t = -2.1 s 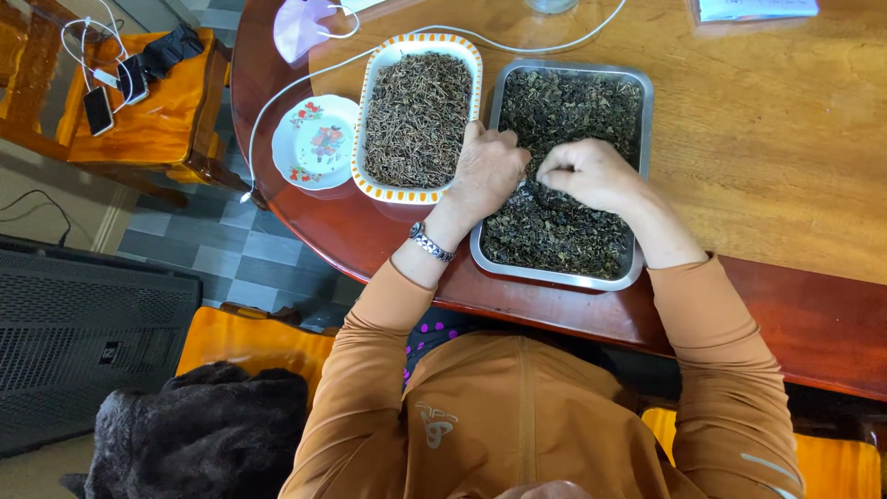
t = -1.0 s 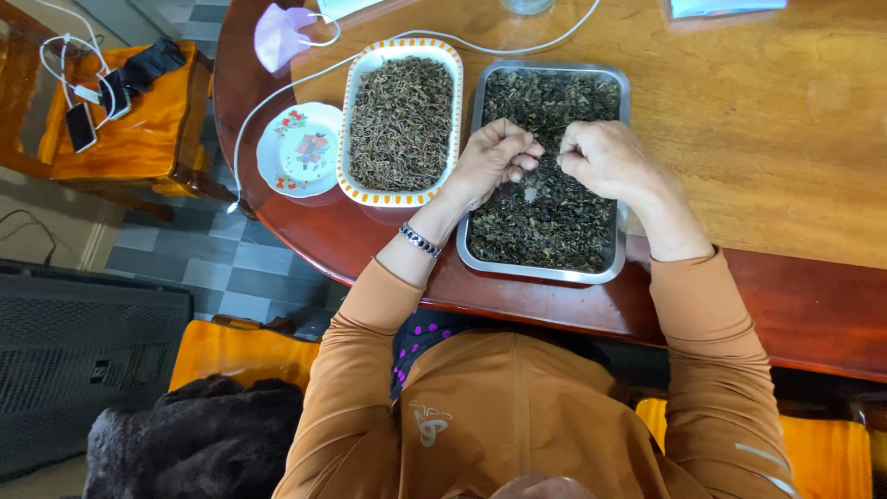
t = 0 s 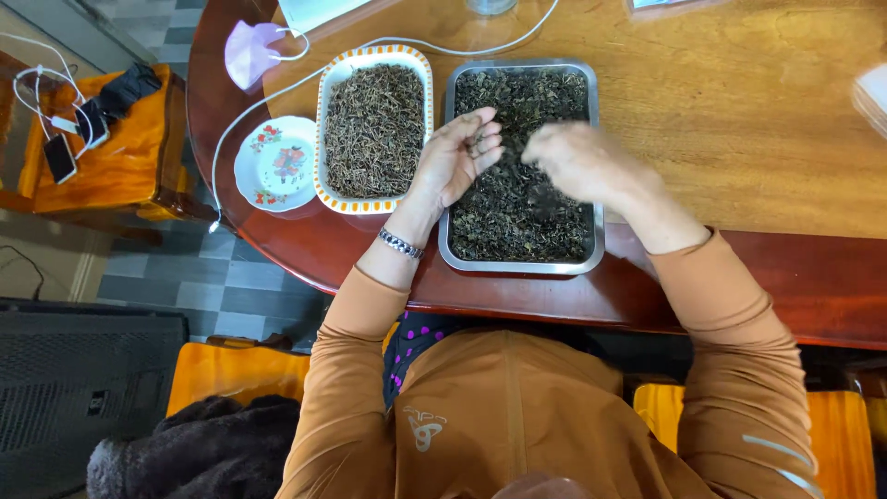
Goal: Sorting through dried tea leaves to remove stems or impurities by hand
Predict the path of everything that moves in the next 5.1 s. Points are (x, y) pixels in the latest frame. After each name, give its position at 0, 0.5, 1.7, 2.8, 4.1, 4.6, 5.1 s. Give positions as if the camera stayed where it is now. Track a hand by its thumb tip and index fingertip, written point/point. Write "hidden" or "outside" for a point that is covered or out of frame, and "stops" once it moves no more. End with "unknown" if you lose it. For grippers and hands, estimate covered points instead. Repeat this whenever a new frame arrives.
small bunch of dried tea stems: (475, 140) hidden hidden (518, 144) (487, 152) (486, 154) (482, 146)
left hand: (477, 120)/(493, 112) (510, 181)/(512, 163) (504, 172)/(497, 173) (526, 156)/(526, 160) (500, 125)/(508, 140) (496, 112)/(518, 134) (485, 107)/(513, 129)
right hand: (543, 156)/(525, 162) (521, 200)/(516, 163) (540, 183)/(539, 190) (536, 131)/(533, 135) (554, 129)/(552, 122) (537, 125)/(534, 121) (512, 108)/(513, 115)

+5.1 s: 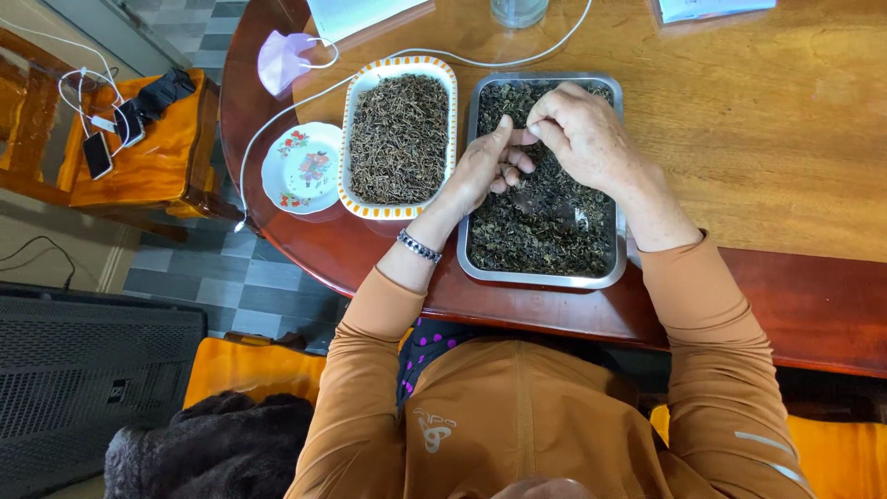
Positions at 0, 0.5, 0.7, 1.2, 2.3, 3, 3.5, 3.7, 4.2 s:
small bunch of dried tea stems: (504, 157) (483, 145) (477, 141) (483, 148) (464, 135) (469, 136) hidden hidden hidden
left hand: (509, 118)/(536, 141) (477, 103)/(519, 117) (467, 99)/(507, 110) (482, 107)/(516, 118) (454, 97)/(488, 99) (464, 97)/(496, 100) (480, 103)/(503, 109) stops
right hand: (536, 121)/(537, 127) (563, 124)/(552, 129) (554, 140)/(554, 125) (557, 128)/(554, 127) (551, 147)/(547, 146) (536, 151)/(534, 154) (549, 131)/(551, 139) (548, 134)/(548, 140) (535, 148)/(534, 144)

